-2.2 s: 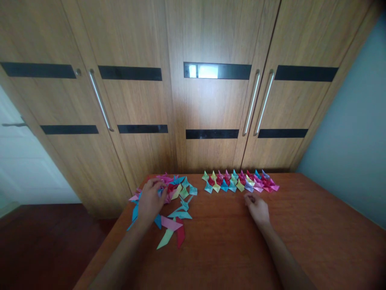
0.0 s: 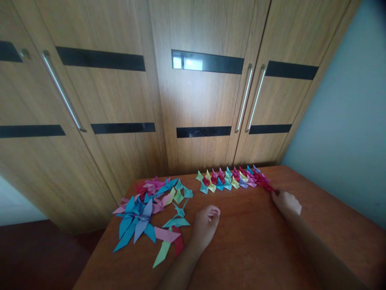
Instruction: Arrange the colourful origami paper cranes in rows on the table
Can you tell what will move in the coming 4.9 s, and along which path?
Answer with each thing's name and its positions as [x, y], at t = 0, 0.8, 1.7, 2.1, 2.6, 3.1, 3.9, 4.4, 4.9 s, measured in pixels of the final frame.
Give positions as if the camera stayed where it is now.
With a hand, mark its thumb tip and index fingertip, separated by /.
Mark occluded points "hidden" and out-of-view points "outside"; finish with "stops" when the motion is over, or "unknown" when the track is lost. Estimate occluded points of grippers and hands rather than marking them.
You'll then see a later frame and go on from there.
small light green paper crane: [179, 197] [179, 197] [181, 189] [182, 185] [224, 220] [220, 219] [266, 193] [260, 188] [261, 187]
left hand: [218, 215]/[221, 214] [218, 217]/[223, 216] [182, 200]/[181, 200] [179, 190]/[178, 191] [215, 221]/[222, 217] [212, 221]/[218, 218] [212, 220]/[218, 220] stops
right hand: [272, 192]/[275, 194] [237, 195]/[237, 197] [230, 198]/[230, 204] [230, 198]/[229, 203] [232, 205]/[228, 204] [226, 219]/[224, 219] [270, 197]/[271, 197] [264, 192]/[266, 191] [265, 193]/[268, 194]

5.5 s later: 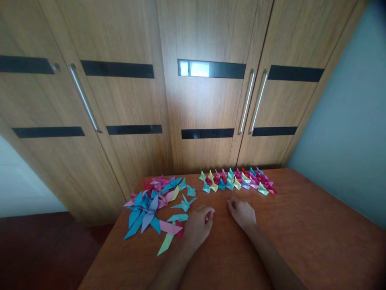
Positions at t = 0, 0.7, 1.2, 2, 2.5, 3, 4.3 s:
small mint paper crane: [191, 192] [191, 192] [195, 188] [217, 218] [228, 204] [257, 193] [254, 190]
left hand: [209, 214]/[215, 213] [185, 188]/[191, 189] [190, 186]/[193, 189] [210, 219]/[215, 215] [209, 219]/[211, 205] [213, 225]/[220, 226] [213, 227]/[220, 229]
right hand: [229, 201]/[231, 207] [232, 199]/[234, 206] [233, 197]/[235, 205] [222, 218]/[221, 216] [234, 205]/[232, 205] [261, 197]/[264, 198] [230, 193]/[231, 199]

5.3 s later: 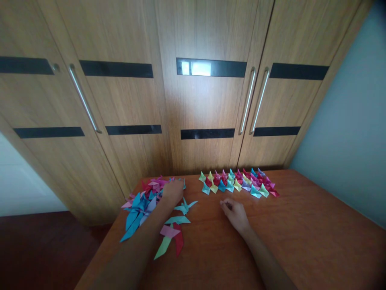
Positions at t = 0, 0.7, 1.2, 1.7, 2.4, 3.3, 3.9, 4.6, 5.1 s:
small mint paper crane: [184, 185] [186, 179] [219, 207] [216, 217] [259, 194] [245, 192] stops
left hand: [181, 187]/[181, 186] [182, 182]/[183, 183] [210, 213]/[215, 212] [207, 222]/[213, 221] [211, 227]/[220, 221] [211, 228]/[220, 225] [211, 229]/[220, 226] [140, 197]/[143, 194] unknown
right hand: [222, 201]/[224, 210] [222, 201]/[224, 210] [226, 198]/[225, 206] [221, 214]/[218, 213] [257, 194]/[258, 195] [247, 196]/[250, 197] [246, 193]/[250, 197] [223, 205]/[227, 212] [223, 205]/[227, 212]

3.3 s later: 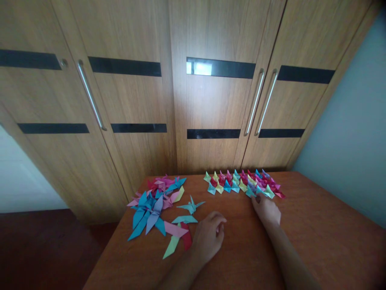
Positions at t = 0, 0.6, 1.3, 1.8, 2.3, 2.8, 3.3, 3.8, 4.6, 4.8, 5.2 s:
small blue paper crane: hidden hidden hidden hidden [148, 205] [151, 205] [151, 205] [149, 198] [226, 208] [228, 207] [230, 207]
left hand: [220, 227]/[229, 225] [220, 228]/[229, 225] [147, 195]/[150, 192] unknown
right hand: [253, 197]/[255, 197] [253, 193]/[256, 198] [230, 205]/[233, 213] [230, 205]/[233, 212] [230, 205]/[234, 212] [230, 205]/[234, 212] [231, 205]/[233, 212] [231, 206]/[233, 212] [237, 203]/[237, 209] [239, 205]/[238, 209] [241, 205]/[241, 208]

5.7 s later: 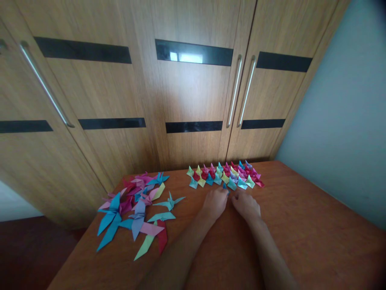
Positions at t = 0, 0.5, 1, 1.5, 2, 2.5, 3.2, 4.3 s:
small magenta paper crane: [125, 206] [125, 206] [125, 206] [125, 206] [125, 206] [125, 206] hidden [123, 199]
left hand: [227, 196]/[228, 199] [228, 190]/[229, 191] [229, 192]/[230, 191] [228, 193]/[230, 190] [228, 191]/[229, 192] [229, 192]/[231, 190] [135, 202]/[139, 196] [122, 206]/[122, 201]
right hand: [236, 197]/[235, 200] [236, 196]/[235, 199] [234, 188]/[238, 190] [238, 187]/[237, 185] [240, 188]/[240, 186] [240, 188]/[241, 184] [209, 204]/[210, 210] [211, 203]/[212, 209]

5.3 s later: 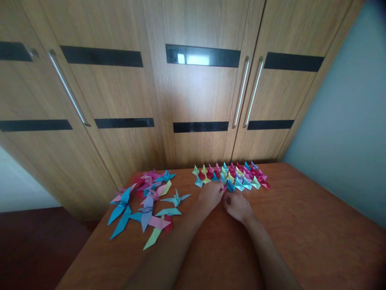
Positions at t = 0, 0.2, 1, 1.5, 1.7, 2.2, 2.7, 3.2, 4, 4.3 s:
small blue paper crane: hidden hidden hidden hidden hidden hidden hidden hidden [146, 181] [173, 187]
left hand: [224, 190]/[223, 194] [224, 189]/[223, 193] [225, 189]/[224, 192] [225, 190]/[225, 191] [224, 190]/[225, 191] [179, 202]/[182, 201] [135, 190]/[137, 188] [144, 194]/[147, 195] [141, 184]/[142, 182] [165, 191]/[168, 188]
right hand: [227, 200]/[226, 203] [227, 200]/[226, 203] [226, 199]/[225, 201] [227, 199]/[226, 202] [226, 199]/[226, 201] [218, 204]/[216, 208] [214, 206]/[213, 211] [213, 206]/[213, 210] [213, 206]/[213, 210] [210, 201]/[210, 206]

